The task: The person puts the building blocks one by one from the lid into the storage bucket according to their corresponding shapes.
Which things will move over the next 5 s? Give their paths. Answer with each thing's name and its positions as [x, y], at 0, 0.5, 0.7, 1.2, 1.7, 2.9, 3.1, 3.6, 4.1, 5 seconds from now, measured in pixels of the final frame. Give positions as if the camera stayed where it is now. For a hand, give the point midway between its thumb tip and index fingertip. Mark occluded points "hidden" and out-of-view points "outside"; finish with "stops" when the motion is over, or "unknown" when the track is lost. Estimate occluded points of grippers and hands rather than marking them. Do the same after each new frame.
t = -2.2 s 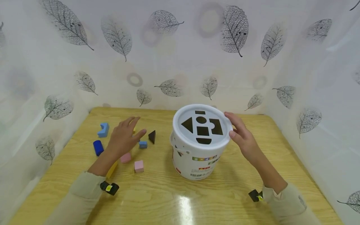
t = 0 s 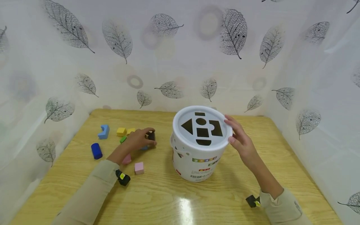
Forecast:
dark brown triangular block: [152, 136] [153, 133] [154, 131] [158, 119] [171, 115] [188, 123] [188, 123] hidden hidden hidden
left hand: [155, 136] [157, 133] [159, 131] [163, 120] [176, 117] [194, 124] [194, 125] [192, 124] [182, 121] [151, 132]

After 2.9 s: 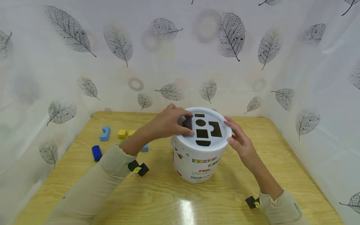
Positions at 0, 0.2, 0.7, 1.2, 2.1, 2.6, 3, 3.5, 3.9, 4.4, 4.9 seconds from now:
small light blue rectangular block: [145, 148] [145, 148] [145, 148] [145, 148] [145, 148] [145, 148] [145, 148] [143, 148] [144, 149] [146, 145] [149, 130]
left hand: [193, 125] [193, 126] [192, 125] [181, 122] [152, 134] [145, 142] [143, 146] [144, 148] [144, 148] [146, 143] [150, 128]

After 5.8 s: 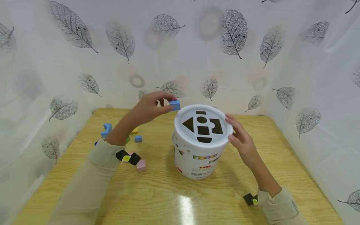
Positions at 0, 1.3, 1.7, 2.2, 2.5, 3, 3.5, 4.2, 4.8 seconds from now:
small light blue rectangular block: [175, 105] [201, 110] [202, 112] hidden hidden hidden hidden hidden hidden
left hand: [175, 105] [200, 110] [200, 110] [194, 109] [185, 109] [168, 119] [151, 139] [143, 159] [142, 164]

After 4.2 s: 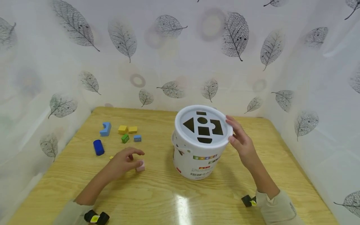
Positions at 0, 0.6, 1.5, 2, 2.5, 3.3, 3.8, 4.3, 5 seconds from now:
pink cube block: [141, 166] [140, 164] [142, 162] [147, 146] [154, 124] [194, 119] [207, 127] [205, 128] hidden
left hand: [143, 158] [141, 164] [144, 161] [150, 145] [156, 124] [195, 121] [209, 128] [207, 129] [193, 122]

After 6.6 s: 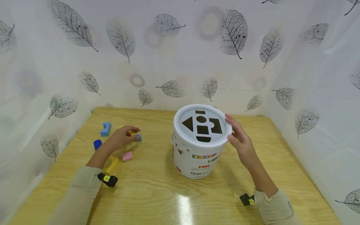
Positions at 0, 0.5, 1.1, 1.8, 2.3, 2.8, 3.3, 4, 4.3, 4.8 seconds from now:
small light blue rectangular block: [138, 137] [138, 137] [138, 138] [139, 134] [146, 130] [151, 120] [163, 109] [192, 106] [200, 108] [201, 110]
left hand: [138, 135] [138, 136] [139, 138] [141, 133] [148, 129] [153, 120] [165, 108] [194, 105] [201, 107] [202, 109]

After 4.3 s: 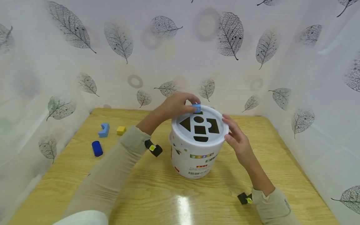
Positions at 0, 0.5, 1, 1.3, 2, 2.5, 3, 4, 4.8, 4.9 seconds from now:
small green block: [123, 140] [123, 140] [123, 140] [123, 140] [123, 140] [123, 140] [123, 140] [123, 140] [131, 133] [133, 131]
left hand: [198, 107] [200, 109] [196, 109] [187, 109] [152, 114] [132, 126] [123, 134] [124, 139] [131, 133] [133, 130]

